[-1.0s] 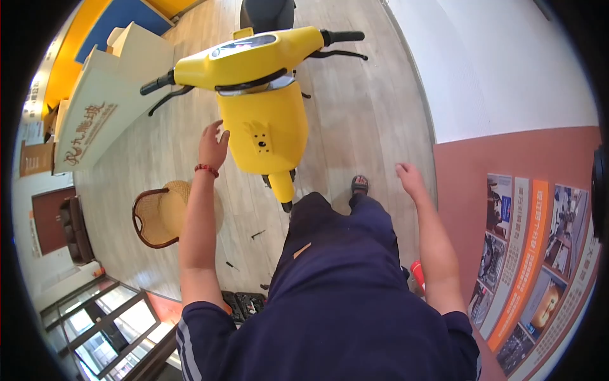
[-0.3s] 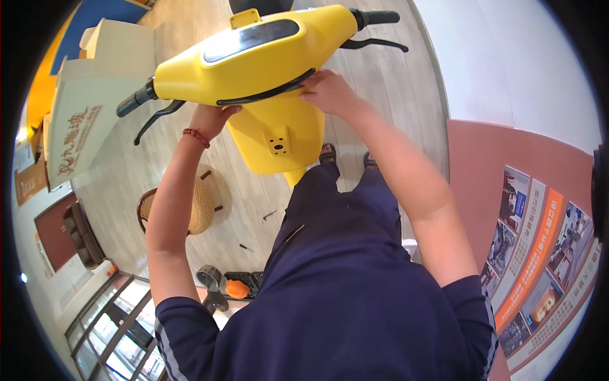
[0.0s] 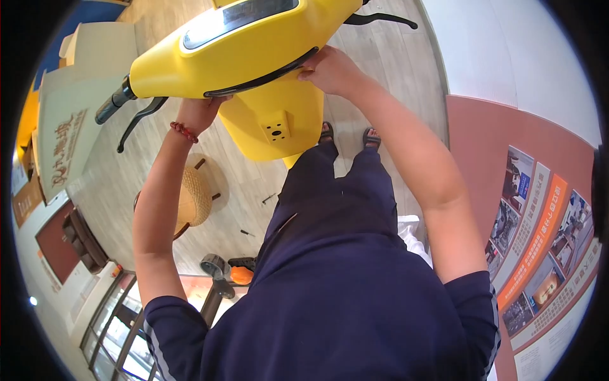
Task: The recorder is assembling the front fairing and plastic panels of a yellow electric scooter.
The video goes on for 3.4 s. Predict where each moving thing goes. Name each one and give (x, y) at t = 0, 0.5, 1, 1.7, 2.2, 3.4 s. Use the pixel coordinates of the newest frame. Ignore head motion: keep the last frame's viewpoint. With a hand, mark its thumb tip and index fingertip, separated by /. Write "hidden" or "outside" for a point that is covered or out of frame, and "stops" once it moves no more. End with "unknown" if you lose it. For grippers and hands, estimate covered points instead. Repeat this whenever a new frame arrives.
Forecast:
left hand: (228, 94)/(228, 84) (239, 94)/(240, 85) (244, 91)/(243, 82) (233, 91)/(233, 78) (162, 147)/(148, 106) (354, 132)/(348, 123)
right hand: (301, 75)/(298, 64) (290, 80)/(286, 67) (290, 80)/(280, 66) (297, 83)/(288, 68) (387, 139)/(390, 131) (445, 160)/(442, 164)

